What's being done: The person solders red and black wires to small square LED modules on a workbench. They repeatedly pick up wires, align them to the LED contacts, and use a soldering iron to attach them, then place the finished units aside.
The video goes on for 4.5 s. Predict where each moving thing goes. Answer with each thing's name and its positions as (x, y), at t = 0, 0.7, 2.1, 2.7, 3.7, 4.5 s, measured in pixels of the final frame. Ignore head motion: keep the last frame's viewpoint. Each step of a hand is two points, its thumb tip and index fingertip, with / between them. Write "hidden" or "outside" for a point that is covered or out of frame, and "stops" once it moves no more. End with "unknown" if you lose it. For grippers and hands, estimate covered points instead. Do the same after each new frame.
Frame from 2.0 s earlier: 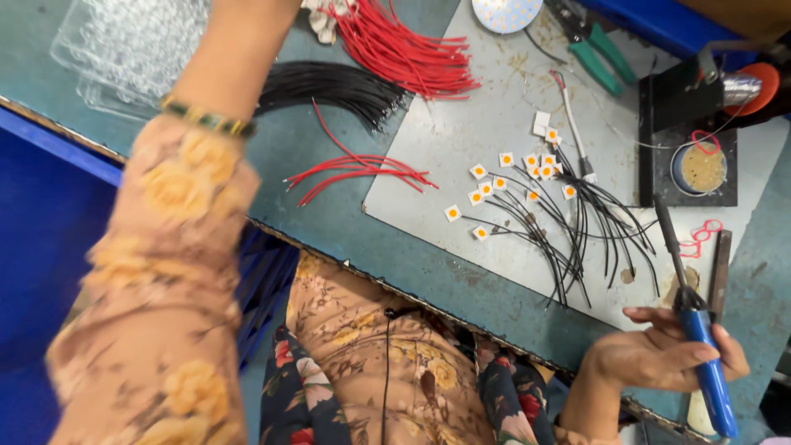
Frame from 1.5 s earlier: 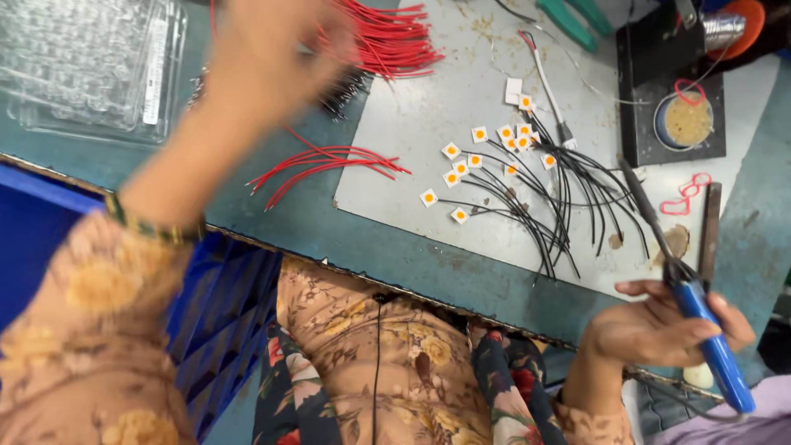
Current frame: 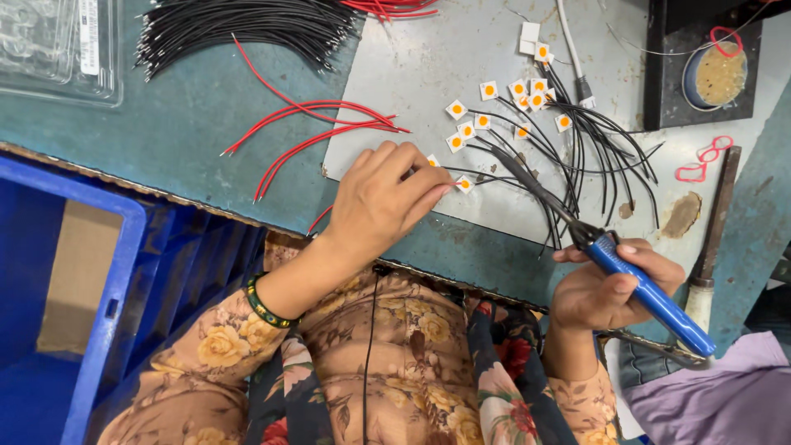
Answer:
blue-handled soldering iron: (599, 247) (581, 266) (557, 255) (545, 253) (550, 240) (528, 250)
left hand: (446, 190)/(442, 180) (440, 188)/(436, 178) (438, 186)/(433, 177) (436, 186)/(428, 179) stops
right hand: (625, 283)/(632, 253) (618, 309)/(626, 273) (590, 294)/(599, 260) (574, 290)/(590, 257) (589, 266)/(605, 242) (548, 273)/(570, 249)

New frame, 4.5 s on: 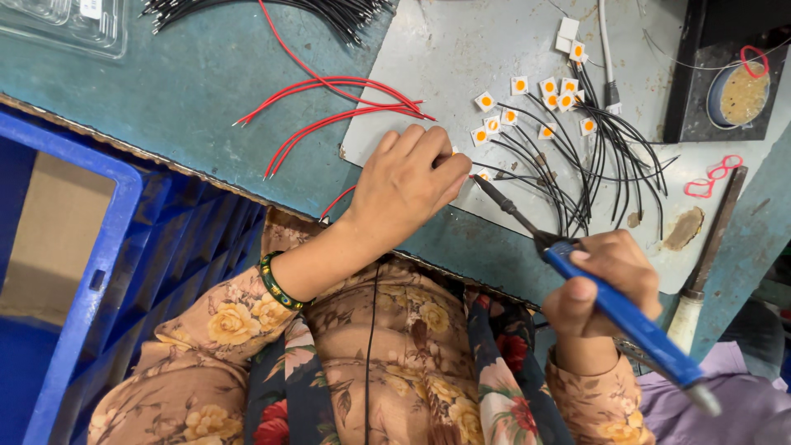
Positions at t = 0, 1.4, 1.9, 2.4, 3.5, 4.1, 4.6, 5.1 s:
blue-handled soldering iron: (559, 256) (654, 223) (663, 219) (653, 230) (684, 236) stops
square LED module with black wire: (483, 177) (430, 187) hidden hidden hidden hidden hidden hidden
square LED module with black wire: (480, 135) (480, 135) (480, 135) (480, 135) (467, 165) stops
square LED module with black wire: (492, 124) (492, 124) (492, 124) (492, 124) (474, 152) (475, 151) (485, 133) (487, 132)
square LED module with black wire: (509, 116) (509, 116) (509, 116) (509, 116) hidden (495, 135) (504, 125) (504, 125)
short red wire: (351, 189) (390, 152) hidden hidden hidden hidden hidden hidden
short red wire: (324, 84) (324, 84) (324, 84) (324, 84) (324, 84) (324, 84) (324, 84) (348, 75)
short red wire: (326, 78) (326, 78) (326, 78) (326, 78) (326, 78) (326, 78) (326, 78) (349, 69)
left hand: (459, 179)/(457, 170) (414, 172)/(409, 160) unknown
right hand: (581, 282)/(600, 258) (653, 264)/(663, 240) (664, 258)/(671, 236) (654, 275)/(667, 246) (703, 284)/(693, 253) stops

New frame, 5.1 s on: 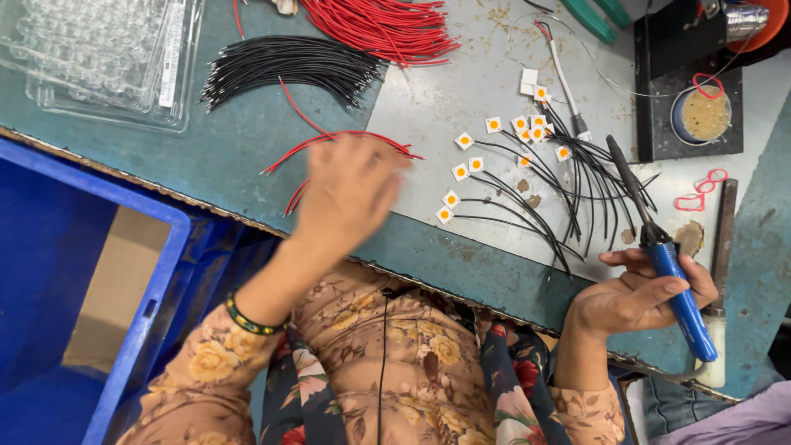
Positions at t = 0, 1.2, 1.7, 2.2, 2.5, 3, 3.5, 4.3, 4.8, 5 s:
blue-handled soldering iron: (661, 251) (663, 248) (643, 277) (711, 216) (699, 152) (667, 130) (663, 130) (589, 275) (532, 269) (523, 265)
short red wire: (331, 137) hidden (334, 184) (352, 175) (344, 177) (334, 174) (331, 176) (313, 181) stops
short red wire: (334, 133) (355, 128) stops
left hand: (400, 185)/(407, 172) (258, 87)/(243, 76) (417, 217)/(417, 205) (413, 212)/(423, 198) (412, 209)/(416, 199) (413, 208)/(413, 201) (413, 210)/(413, 202) (407, 214)/(409, 205) (416, 219)/(415, 210) (413, 216)/(415, 209)
right hand: (690, 288)/(680, 263) (692, 283)/(681, 257) (717, 315)/(694, 278) (762, 245)/(738, 224) (745, 168)/(719, 160) (703, 138)/(694, 131) (697, 136)/(687, 131) (653, 310)/(645, 277) (561, 300)/(577, 268) (547, 295)/(568, 265)

